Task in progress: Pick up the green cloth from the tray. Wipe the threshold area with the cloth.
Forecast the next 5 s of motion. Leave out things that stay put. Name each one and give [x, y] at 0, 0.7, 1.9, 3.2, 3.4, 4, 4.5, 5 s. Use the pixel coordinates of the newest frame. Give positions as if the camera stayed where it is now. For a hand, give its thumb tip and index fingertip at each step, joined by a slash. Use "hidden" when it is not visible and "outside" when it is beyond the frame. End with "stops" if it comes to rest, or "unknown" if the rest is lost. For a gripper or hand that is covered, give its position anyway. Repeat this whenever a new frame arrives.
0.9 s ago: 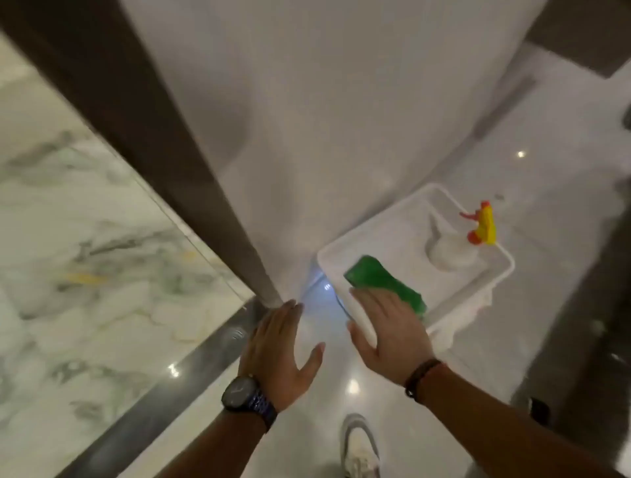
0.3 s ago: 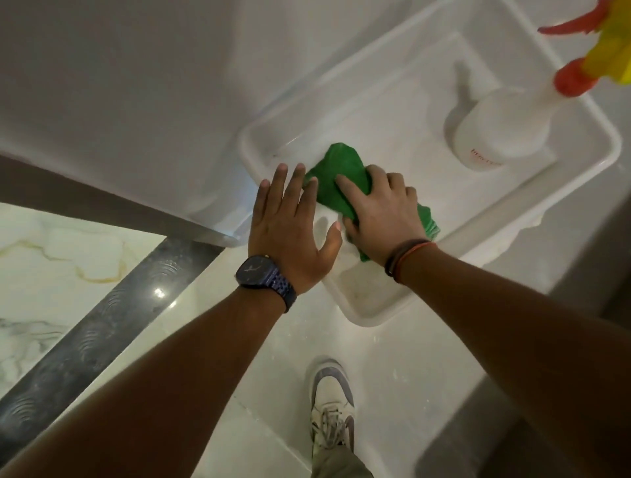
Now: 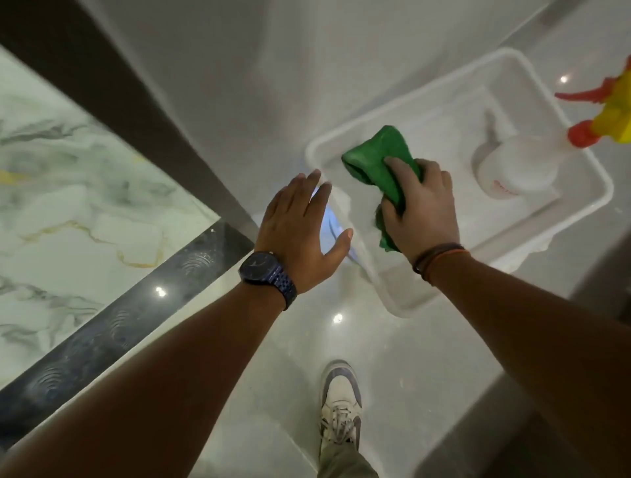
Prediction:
green cloth: [385, 175] [218, 273] [217, 266] [179, 271] [127, 318] [176, 282] [111, 351] [112, 318]
left hand: [348, 230]/[325, 185] [160, 336]/[129, 323] [140, 337]/[110, 333] [102, 375]/[66, 387] [102, 375]/[67, 387] [93, 386]/[58, 398] [89, 392]/[51, 408] [70, 416]/[31, 436]
right hand: [389, 199]/[393, 160] [219, 279]/[213, 261] [215, 273]/[204, 260] [164, 279]/[168, 260] [122, 330]/[111, 313] [167, 292]/[163, 275] [122, 362]/[104, 357] [102, 328]/[95, 309]

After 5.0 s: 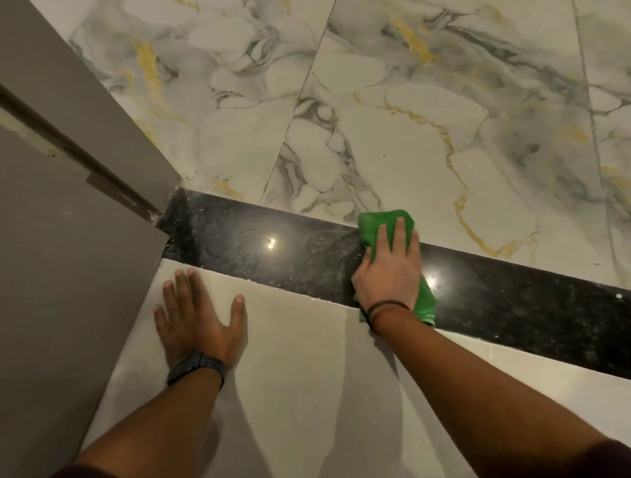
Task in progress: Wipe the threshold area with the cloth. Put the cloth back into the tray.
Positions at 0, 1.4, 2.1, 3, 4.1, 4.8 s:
green cloth: [392, 254] [280, 230] [232, 217] [479, 329] [565, 424] hidden
left hand: [237, 301]/[190, 273] [230, 301]/[181, 274] [231, 301]/[181, 273] [320, 332]/[275, 294] [471, 380]/[437, 320] unknown
right hand: [369, 252]/[385, 226] [261, 240]/[263, 209] [212, 227]/[211, 196] [489, 348]/[460, 314] [560, 443]/[541, 399] unknown

